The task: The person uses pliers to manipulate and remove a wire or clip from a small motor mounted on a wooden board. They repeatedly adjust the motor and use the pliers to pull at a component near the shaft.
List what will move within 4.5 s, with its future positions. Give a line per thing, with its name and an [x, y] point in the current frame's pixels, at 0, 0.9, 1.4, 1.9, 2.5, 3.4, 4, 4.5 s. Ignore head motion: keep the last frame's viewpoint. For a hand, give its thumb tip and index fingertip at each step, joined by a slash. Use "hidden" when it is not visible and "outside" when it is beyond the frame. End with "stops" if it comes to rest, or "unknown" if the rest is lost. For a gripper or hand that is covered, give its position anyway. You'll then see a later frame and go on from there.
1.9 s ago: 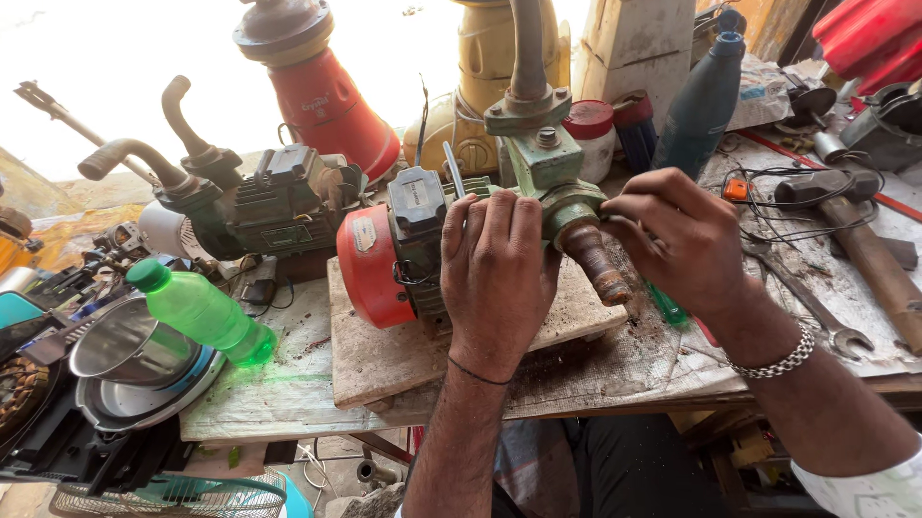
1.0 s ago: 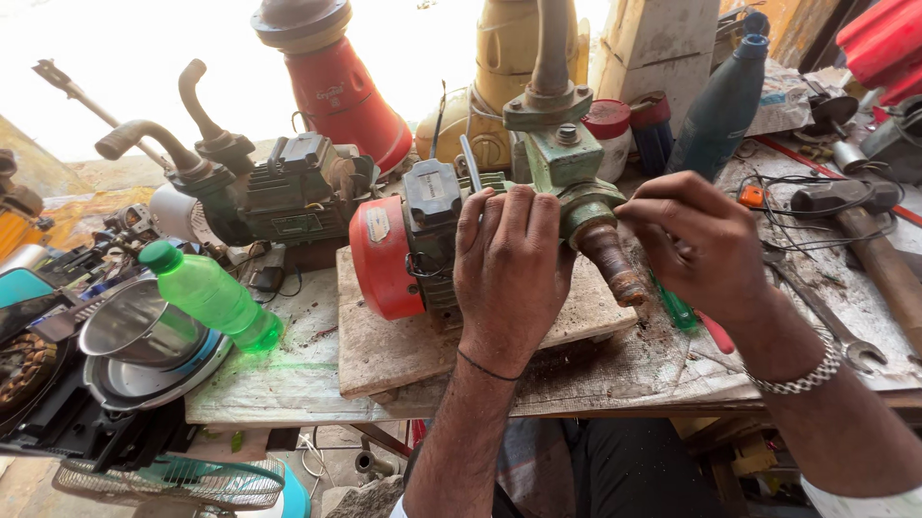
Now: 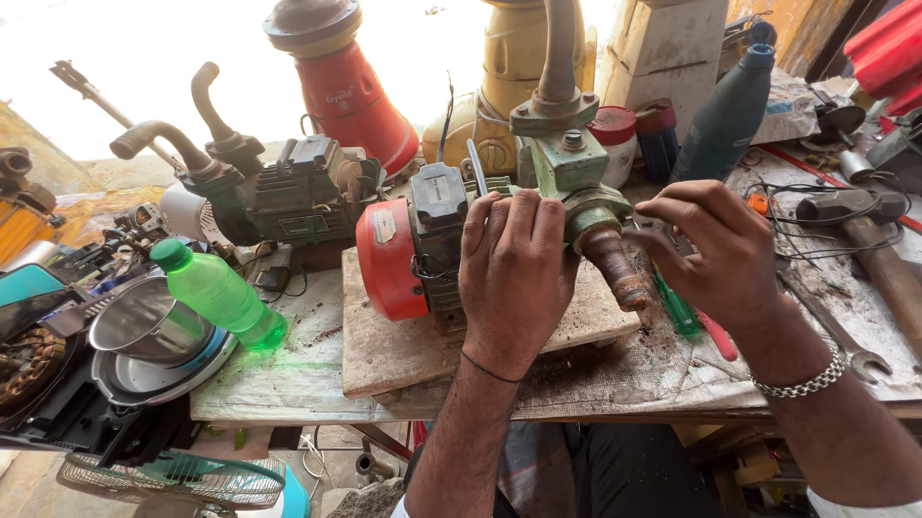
pliers with red and yellow handles: [716, 334] [716, 334] [716, 334] [716, 334] [716, 334] [790, 277] [618, 326] [623, 301]
left hand: [567, 248]/[552, 210] [565, 245]/[551, 211] [570, 242]/[557, 210] [559, 249]/[556, 211] [540, 250]/[540, 226] [533, 242]/[532, 186] [565, 229]/[525, 204] [580, 237]/[533, 199]
right hand: [631, 227]/[641, 212] [623, 229]/[623, 210] [628, 229]/[641, 211] [702, 242]/[713, 226] [741, 284]/[740, 258] [826, 404]/[791, 335] [664, 453]/[624, 357] [683, 361]/[631, 292]

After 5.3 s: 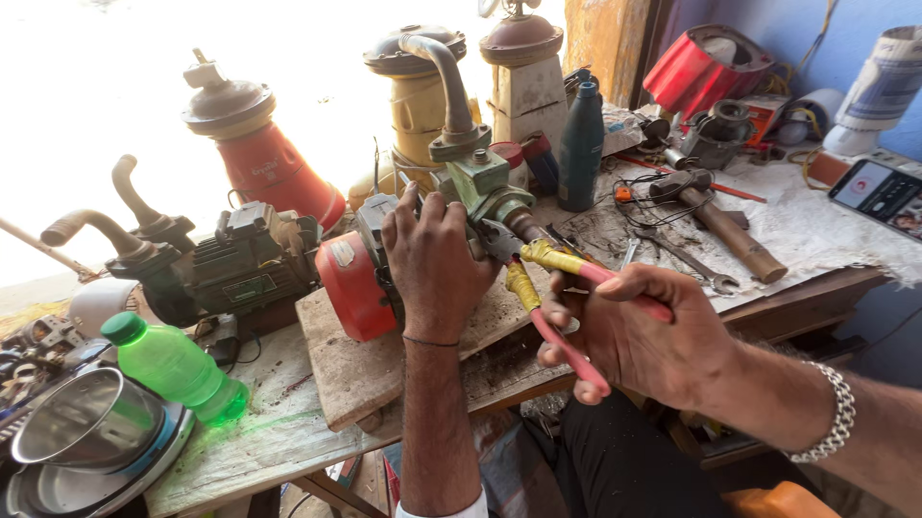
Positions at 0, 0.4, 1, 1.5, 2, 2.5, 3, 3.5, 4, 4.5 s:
pliers with red and yellow handles: [539, 273] [538, 274] [541, 273] [550, 303] [545, 277] [548, 275] [546, 288] [544, 279] [540, 277] [534, 275]
left hand: [489, 242]/[456, 219] [493, 244]/[459, 223] [494, 250]/[460, 223] [499, 255]/[461, 225] [517, 259]/[461, 224] [519, 256]/[463, 225] [516, 258]/[464, 225] [520, 254]/[463, 224] [511, 256]/[463, 224] [502, 260]/[464, 224]
right hand: [605, 284]/[540, 273] [623, 301]/[564, 293] [624, 296]/[555, 297] [614, 363]/[561, 333] [619, 313]/[559, 298] [610, 308]/[561, 294] [592, 343]/[562, 316] [608, 319]/[572, 317] [606, 310]/[549, 313] [617, 295]/[529, 283]

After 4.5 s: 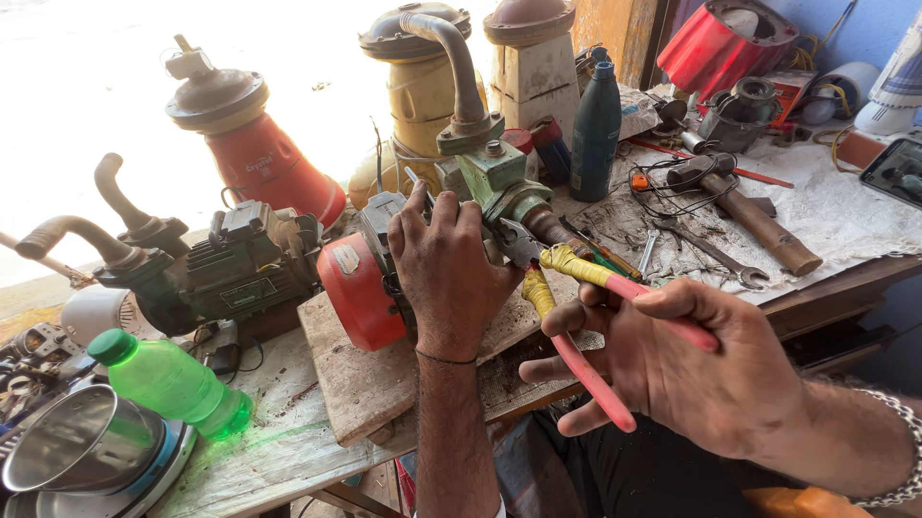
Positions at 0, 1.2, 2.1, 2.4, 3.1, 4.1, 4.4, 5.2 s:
left hand: [514, 256]/[472, 220] [531, 252]/[469, 218] [514, 252]/[467, 217] [503, 244]/[465, 222] [485, 236]/[471, 206] stops
right hand: [647, 299]/[547, 284] [608, 369]/[598, 313] [642, 296]/[567, 301] [620, 327]/[569, 309] [656, 299]/[581, 300] [604, 352]/[588, 311] [648, 309]/[591, 306] [632, 304]/[575, 298]

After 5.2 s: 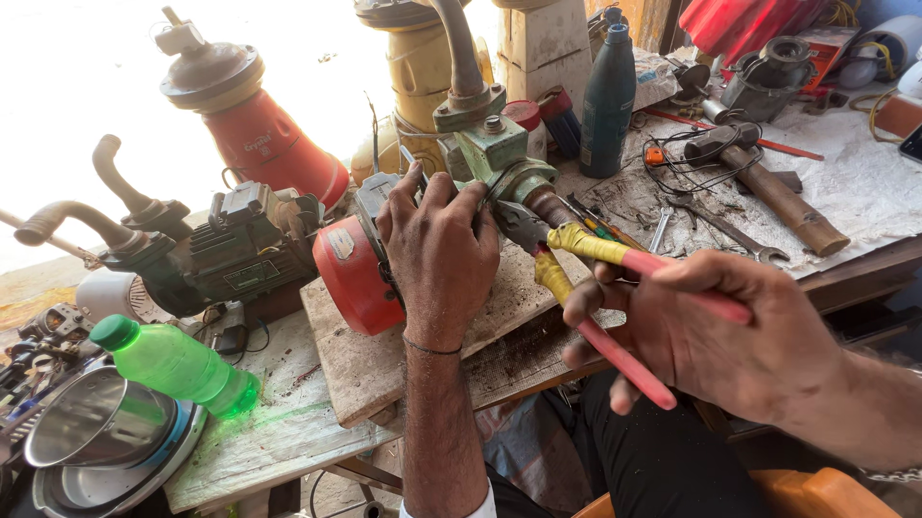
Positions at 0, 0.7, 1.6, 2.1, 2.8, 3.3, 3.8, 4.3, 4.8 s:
pliers with red and yellow handles: [568, 260] [569, 278] [576, 275] [574, 280] [570, 267] [598, 305] [674, 255] [658, 221] [658, 221]
left hand: [485, 211]/[477, 186] [484, 213]/[477, 187] [486, 208]/[481, 188] [484, 212]/[477, 187] [481, 217]/[474, 187] [480, 222]/[471, 191] [489, 233]/[488, 215] [490, 236]/[487, 219] [486, 235]/[490, 223]
right hand: [639, 289]/[581, 281] [608, 347]/[588, 293] [625, 348]/[604, 302] [604, 355]/[572, 294] [670, 294]/[576, 291] [666, 367]/[617, 338] [692, 311]/[701, 276] [552, 275]/[565, 206] [531, 246]/[528, 205]

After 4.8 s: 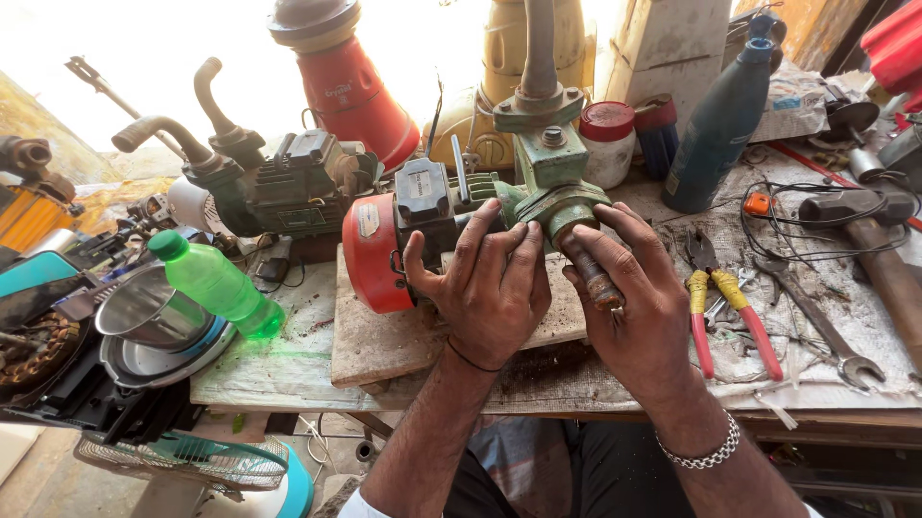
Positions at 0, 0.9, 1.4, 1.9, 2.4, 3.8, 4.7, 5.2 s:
green pump motor with red fan cover: [467, 226] [469, 226] [473, 224] [469, 226] [456, 225] [457, 224] [471, 208] [478, 204]
left hand: [528, 242]/[536, 231] [548, 249]/[554, 222] [545, 237]/[555, 219] [539, 233]/[544, 215] [538, 226]/[544, 202] [515, 253]/[497, 197] [535, 225]/[509, 175] [556, 216]/[530, 197]
right hand: [571, 268]/[578, 226] [571, 268]/[582, 224] [581, 267]/[595, 221] [569, 273]/[600, 220] [681, 288]/[696, 257] [526, 252]/[603, 187] [594, 261]/[619, 175] [714, 342]/[745, 346]

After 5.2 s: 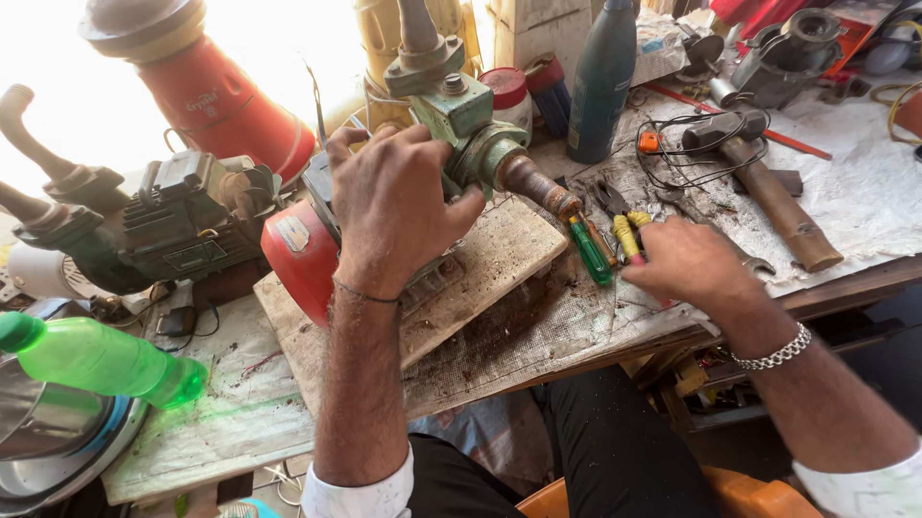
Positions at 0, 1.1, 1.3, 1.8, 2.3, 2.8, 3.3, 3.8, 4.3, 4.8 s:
pliers with red and yellow handles: [631, 230] [677, 203] [708, 191] [576, 270] [556, 253] [558, 240] [564, 236] [555, 237] [555, 240] [549, 244]
left hand: [476, 193]/[445, 179] [471, 175]/[451, 167] [467, 174]/[453, 162] [497, 220]/[451, 150] [496, 220]/[454, 149] [496, 217]/[453, 154] [491, 216]/[455, 147] [473, 140]/[451, 162] [499, 131]/[443, 161] [498, 135]/[442, 168]
right hand: [639, 275]/[663, 272] [709, 248]/[706, 207] [699, 236]/[708, 206] [649, 380]/[595, 288] [654, 298]/[563, 241] [658, 282]/[579, 265] [631, 316]/[617, 267] [659, 258]/[584, 273] [652, 266]/[587, 270] [621, 284]/[570, 248]

